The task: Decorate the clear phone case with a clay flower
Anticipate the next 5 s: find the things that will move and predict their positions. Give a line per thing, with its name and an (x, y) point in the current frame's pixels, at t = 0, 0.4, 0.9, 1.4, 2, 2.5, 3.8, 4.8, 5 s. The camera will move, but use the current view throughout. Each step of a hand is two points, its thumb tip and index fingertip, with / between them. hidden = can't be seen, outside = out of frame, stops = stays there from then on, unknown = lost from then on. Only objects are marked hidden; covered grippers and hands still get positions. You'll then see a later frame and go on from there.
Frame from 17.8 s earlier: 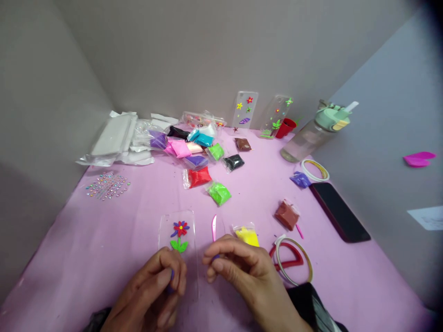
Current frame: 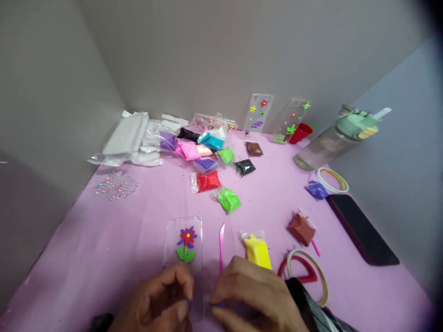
purple clay petal: (190, 304) (150, 260) (148, 254) (168, 241) (175, 224) (179, 230) stops
small lump of purple clay: (219, 304) (224, 291) hidden hidden (212, 278) (211, 280) (212, 280) (211, 277) (214, 275)
left hand: (186, 288)/(184, 297) (154, 243)/(152, 282) (154, 244)/(156, 257) (172, 237)/(174, 248) (182, 225)/(182, 221) (182, 230)/(182, 229) (182, 231)/(182, 228) (179, 232)/(183, 228) (174, 230)/(178, 220)
right hand: (211, 309)/(209, 306) (224, 281)/(222, 294) (226, 277)/(217, 284) (216, 278)/(217, 290) (212, 279)/(210, 284) (211, 279)/(208, 284) (212, 279)/(207, 284) (212, 276)/(207, 283) (213, 271)/(207, 276)

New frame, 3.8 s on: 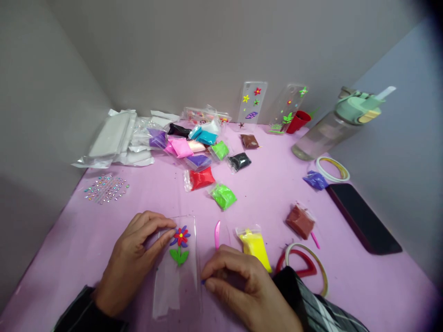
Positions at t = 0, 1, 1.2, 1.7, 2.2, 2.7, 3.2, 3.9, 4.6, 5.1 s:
clear phone case with clay flower: (176, 266) (176, 266) (176, 266) (176, 266) (176, 266) (174, 275) (201, 290) (203, 301) (200, 314) (199, 324)
purple clay petal: (176, 230) (174, 230) (175, 231) (175, 231) (175, 231) (171, 234) (194, 242) (192, 266) (190, 280) (186, 292)
small lump of purple clay: (204, 282) (203, 279) (205, 277) (221, 260) hidden hidden hidden hidden hidden hidden
left hand: (174, 232)/(175, 228) (171, 233)/(175, 228) (166, 231)/(170, 221) (162, 232)/(161, 228) (158, 247)/(157, 242) (160, 267)/(151, 249) (126, 317)/(123, 265) unknown
right hand: (203, 281)/(199, 286) (203, 278)/(199, 285) (204, 273)/(198, 278) (221, 251)/(211, 264) (210, 271)/(206, 264) (211, 283)/(202, 270) outside unknown

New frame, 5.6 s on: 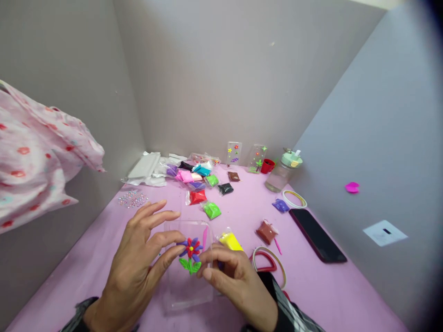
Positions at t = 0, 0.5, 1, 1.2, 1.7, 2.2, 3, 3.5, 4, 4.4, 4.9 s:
clear phone case with clay flower: (188, 265) (188, 264) (188, 265) (179, 272) (177, 265) stops
pink plastic sculpting knife: (204, 236) (204, 236) (204, 236) (204, 236) (204, 236) (202, 233) (194, 219) (188, 225) stops
purple clay petal: (185, 243) (184, 243) (187, 231) (184, 232) (176, 236) stops
left hand: (174, 242)/(184, 242) (174, 240)/(186, 240) (170, 233)/(172, 213) (169, 235)/(172, 216) (165, 237)/(164, 225) (160, 223)/(162, 219) (163, 230)/(167, 231) (167, 233)/(170, 235) (170, 234)/(174, 237) (171, 233)/(174, 238) (168, 235)/(170, 236)
right hand: (199, 271)/(193, 274) (200, 270)/(194, 271) (203, 265)/(197, 258) (207, 251)/(200, 253) (217, 273)/(218, 276) (199, 260)/(201, 263) (201, 219)/(200, 225) (196, 225)/(196, 233) (194, 226)/(194, 234) (195, 229)/(194, 236) (195, 231)/(194, 239)

